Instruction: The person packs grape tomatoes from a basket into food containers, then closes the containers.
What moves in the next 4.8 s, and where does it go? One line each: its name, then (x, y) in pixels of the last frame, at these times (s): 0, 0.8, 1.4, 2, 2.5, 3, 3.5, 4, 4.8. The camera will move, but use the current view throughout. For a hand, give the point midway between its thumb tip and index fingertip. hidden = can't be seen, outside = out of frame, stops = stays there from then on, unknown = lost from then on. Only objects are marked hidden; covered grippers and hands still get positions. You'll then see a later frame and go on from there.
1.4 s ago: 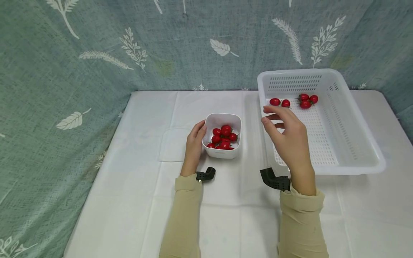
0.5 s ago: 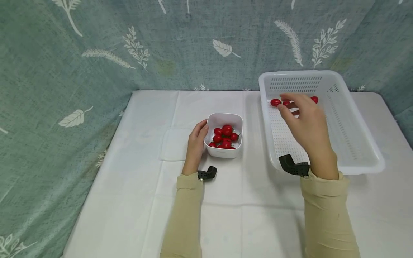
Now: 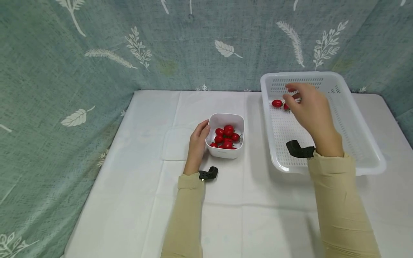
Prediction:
red grape tomato: (286, 107) (286, 107) (286, 107) (284, 106) (288, 109) (292, 110) (292, 106) (288, 102) (280, 100)
right hand: (277, 91) (276, 98) (277, 101) (274, 106) (278, 114) (283, 115) (281, 113) (275, 105) (265, 100)

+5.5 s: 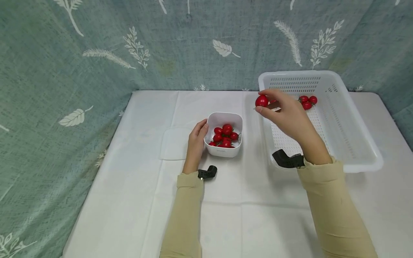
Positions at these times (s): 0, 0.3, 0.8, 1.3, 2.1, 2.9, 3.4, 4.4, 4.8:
red grape tomato: (262, 102) (253, 105) (240, 113) (228, 122) (220, 129) (216, 140) stops
right hand: (249, 100) (242, 103) (229, 113) (218, 121) (211, 128) (213, 129) (216, 128) (235, 118) (242, 117)

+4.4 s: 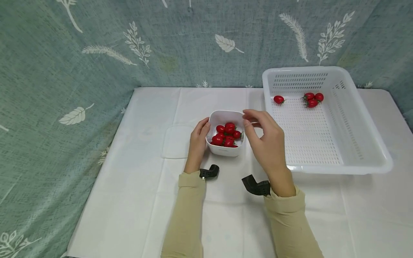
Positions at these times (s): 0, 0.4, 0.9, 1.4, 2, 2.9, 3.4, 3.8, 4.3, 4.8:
red grape tomato with green stem: (312, 103) (312, 103) (312, 103) (312, 103) (312, 103) (312, 103) (312, 103) (310, 102) (304, 105) (298, 105)
right hand: (237, 116) (244, 116) (254, 107) (257, 101) (276, 87) (297, 89) (306, 101) (303, 102) (293, 109) (288, 112)

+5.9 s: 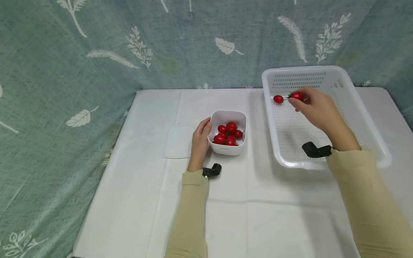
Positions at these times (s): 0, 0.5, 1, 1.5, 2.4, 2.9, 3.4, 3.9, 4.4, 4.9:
red grape tomato with green stem: (296, 97) (288, 101) (275, 114) (263, 117) (242, 128) (236, 133) stops
right hand: (282, 99) (275, 102) (262, 113) (251, 117) (231, 128) (228, 132) (231, 131) (231, 132) (228, 132) (228, 130)

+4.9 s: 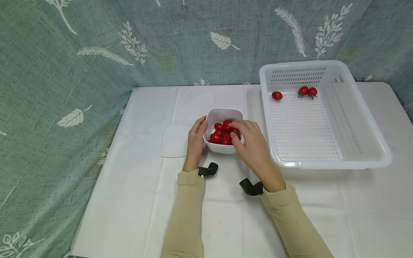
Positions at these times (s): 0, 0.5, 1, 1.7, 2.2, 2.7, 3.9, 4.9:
right hand: (223, 129) (234, 123) (256, 114) (293, 105) (302, 102) (300, 95) (275, 96) (267, 100)

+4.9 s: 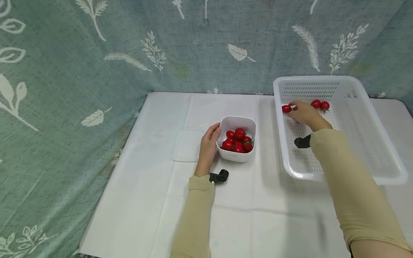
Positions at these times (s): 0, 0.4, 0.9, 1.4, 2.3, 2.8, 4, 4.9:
red grape tomato: (286, 109) (286, 114) (292, 118) (291, 117) (293, 108) (291, 108) (260, 131) (255, 129)
right hand: (280, 110) (277, 117) (283, 121) (279, 120) (276, 106) (273, 106) (244, 128) (242, 127)

